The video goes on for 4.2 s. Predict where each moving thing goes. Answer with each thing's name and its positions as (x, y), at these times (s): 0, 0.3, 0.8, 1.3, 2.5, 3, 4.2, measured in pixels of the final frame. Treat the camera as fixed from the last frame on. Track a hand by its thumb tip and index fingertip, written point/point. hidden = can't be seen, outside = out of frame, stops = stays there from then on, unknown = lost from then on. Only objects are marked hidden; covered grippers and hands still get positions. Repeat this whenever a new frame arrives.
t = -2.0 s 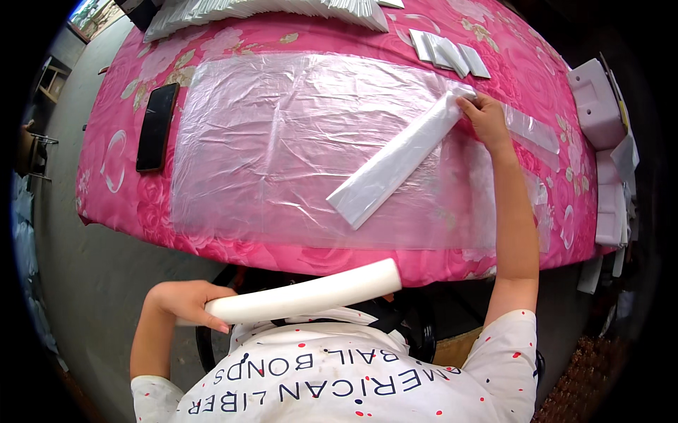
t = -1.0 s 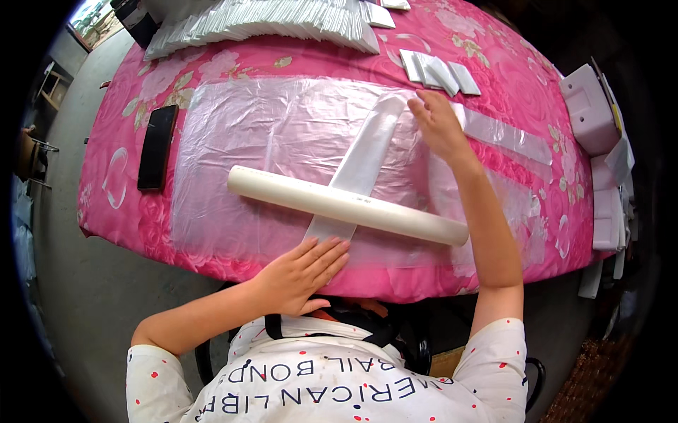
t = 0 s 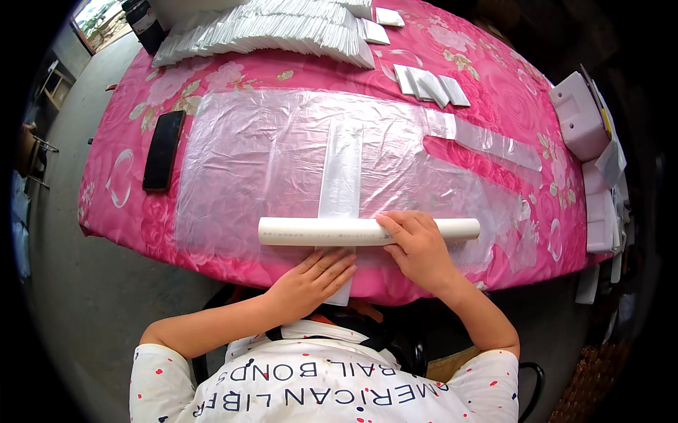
white plastic pipe: (369, 231) (365, 146) (363, 140) stops
translucent plastic bag: (340, 196) (338, 206) (334, 211) (334, 222) (338, 188) (344, 223) (352, 197)
left hand: (326, 290)/(352, 264) (329, 293)/(354, 272) (321, 301)/(341, 291) (325, 262)/(335, 231) (320, 234)/(328, 221) (326, 280)/(337, 247) (330, 208)/(316, 168)
right hand: (392, 246)/(381, 216) (382, 160)/(374, 132) (360, 262)/(333, 242) (358, 246)/(348, 233) (362, 219)/(347, 192) (364, 250)/(354, 237) (363, 203)/(370, 220)

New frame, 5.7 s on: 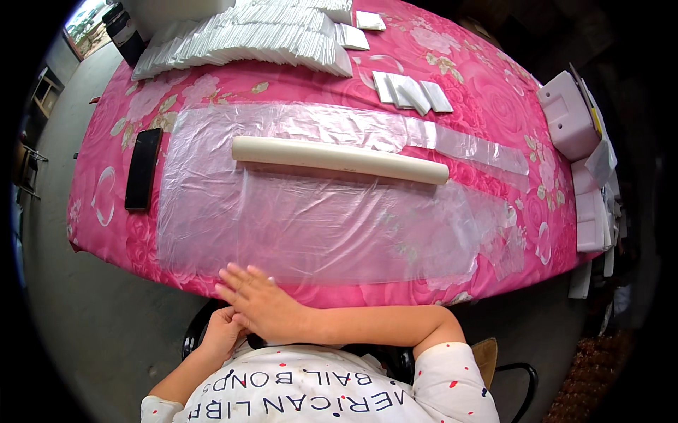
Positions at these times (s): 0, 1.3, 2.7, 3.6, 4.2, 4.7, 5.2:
white plastic pipe: (341, 158) (326, 200) (378, 235) stops
left hand: (247, 312)/(255, 308) (320, 270)/(315, 217) (281, 228)/(284, 230) (356, 240)/(364, 202) (363, 243)/(363, 203) (366, 244)/(368, 203) (363, 243)/(361, 192)
right hand: (239, 319)/(221, 286) (367, 249)/(366, 214) (376, 315)/(399, 302) (368, 327)/(375, 323) (397, 135)/(381, 145) (544, 139)/(539, 130) (521, 93)/(504, 73)

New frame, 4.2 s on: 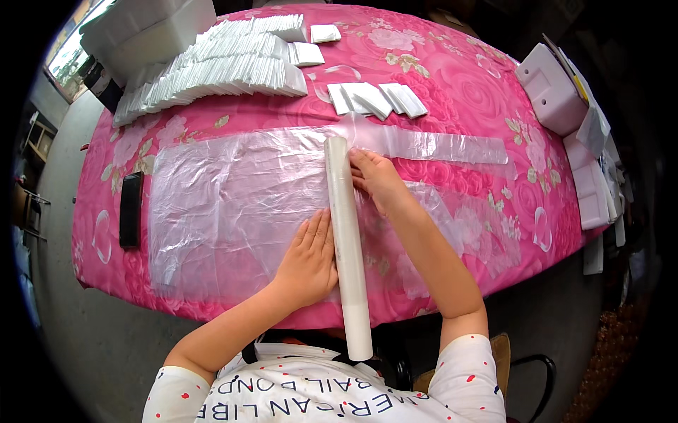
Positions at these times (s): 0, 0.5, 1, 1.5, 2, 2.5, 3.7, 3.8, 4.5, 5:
white plastic pipe: (347, 245) (347, 245) (347, 245) (347, 245) (347, 245) (349, 244) (197, 258) (191, 251) (167, 260) (173, 258)
translucent plastic bag: (291, 211) (298, 207) (281, 211) (267, 216) (259, 219) (265, 217) (181, 241) (185, 229) (149, 248) (160, 257)
left hand: (335, 259)/(330, 219) (338, 260)/(335, 218) (333, 259)/(323, 210) (220, 224)/(207, 202) (197, 246)/(180, 213) (307, 159)/(333, 166) (188, 336)/(169, 308) (206, 330)/(167, 300) (188, 362)/(194, 337) (175, 372)/(202, 345)
right hand: (354, 146)/(343, 158) (524, 119)/(516, 110) (475, 74)/(455, 57) (335, 181)/(376, 88) (554, 138)/(546, 130) (360, 276)/(354, 235) (184, 290)/(169, 267) (169, 283)/(157, 260) (164, 293)/(166, 258) (180, 309)/(171, 290)

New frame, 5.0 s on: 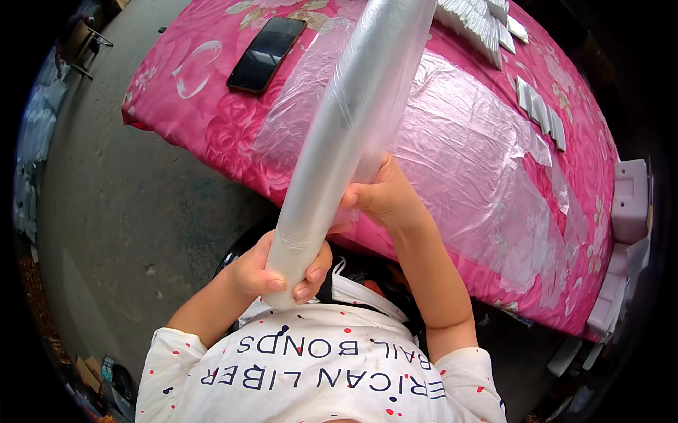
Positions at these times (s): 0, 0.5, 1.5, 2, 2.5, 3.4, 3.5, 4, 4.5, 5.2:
white plastic pipe: (339, 127) (378, 144) (361, 215) (356, 214) (309, 248) (424, 192) (424, 192) (430, 195) (534, 190) (526, 174)
translucent plastic bag: (352, 116) (390, 134) (379, 202) (388, 199) (481, 172) (462, 158) (460, 158) (435, 169) (447, 172) (442, 174)
left hand: (280, 282)/(328, 252) (278, 247)/(331, 304) (305, 268)/(307, 267) (299, 267)/(303, 268) (242, 282)/(258, 279) (380, 270)/(418, 228) (382, 276)/(415, 230) (385, 291)/(413, 246) (414, 244)/(422, 190) (394, 279)/(429, 233)
right hand: (344, 195)/(324, 164) (355, 256)/(323, 196) (486, 163)/(472, 162) (456, 149)/(453, 155) (539, 144)/(535, 143) (489, 118)/(485, 121) (491, 116)/(486, 118) (440, 217)/(447, 182) (535, 217)/(549, 199) (521, 184)/(534, 161)

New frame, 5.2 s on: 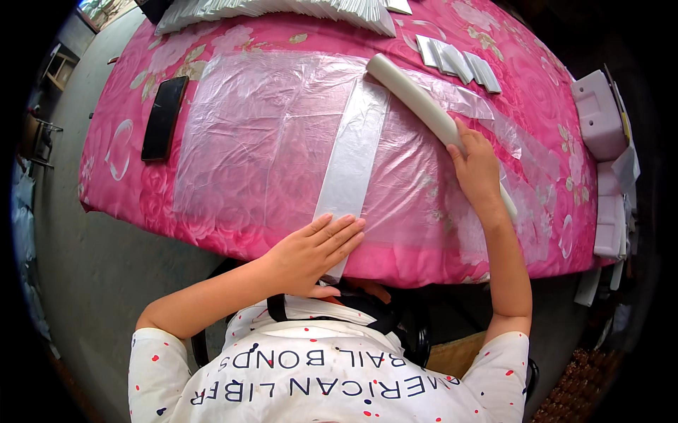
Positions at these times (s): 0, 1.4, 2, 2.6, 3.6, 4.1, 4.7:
white plastic pipe: (453, 135) (358, 96) stops
translucent plastic bag: (347, 172) (343, 200) (352, 197) (350, 156) (345, 203) (340, 173) (342, 171)
left hand: (340, 288)/(359, 234) (319, 276)/(338, 264) (328, 209)/(323, 163) (356, 239)/(340, 174) (328, 249)/(337, 220) (324, 191)/(304, 147) (374, 209)/(353, 145)
right hand: (452, 147)/(458, 118) (354, 245)/(332, 223) (364, 192)/(360, 189) (361, 190)/(371, 178) (364, 224)/(352, 213) (358, 178)/(363, 191) (357, 173)/(365, 190)

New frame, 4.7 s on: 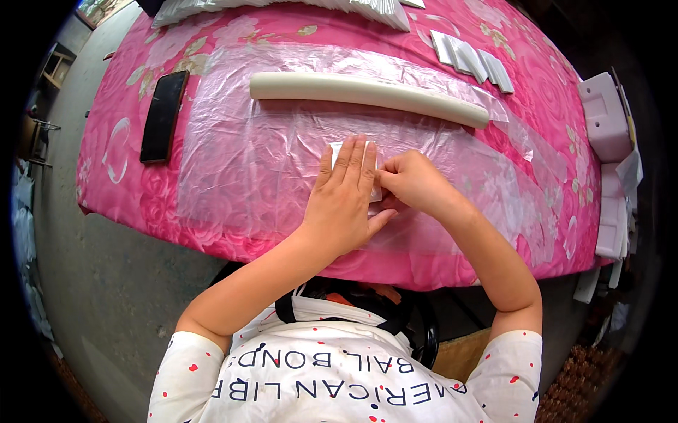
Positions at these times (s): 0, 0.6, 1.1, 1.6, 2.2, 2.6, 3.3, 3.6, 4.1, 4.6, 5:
white plastic pipe: (372, 92) (372, 92) (372, 92) (372, 92) (372, 92) (372, 92) (364, 142) (385, 177) (417, 196) (447, 205) (421, 199)
translucent plastic bag: (356, 171) (362, 171) (313, 214) (291, 253) (343, 187) (386, 135) (508, 73) stops
translucent plastic bag: (318, 148) (318, 148) (318, 148) (318, 148) (318, 148) (318, 148) (318, 148) (318, 148) (429, 171) (446, 177) (337, 152)
left hand: (389, 212)/(369, 146) (390, 216)/(348, 138) (286, 286)/(295, 281) (289, 291)/(284, 281) (293, 293)/(292, 285) (270, 267)/(269, 248) (338, 244)/(347, 198) (403, 223)/(407, 171) (422, 252)/(434, 215) (455, 245)/(462, 200) (227, 150)/(229, 150)
right hand: (372, 174)/(379, 191) (407, 189)/(414, 179) (284, 240)/(290, 182) (290, 278)/(273, 227) (297, 293)/(271, 259) (418, 135)/(416, 111) (416, 178)/(420, 137) (431, 230)/(439, 190) (540, 223)/(546, 216) (474, 228)/(482, 217) (410, 286)/(433, 274)

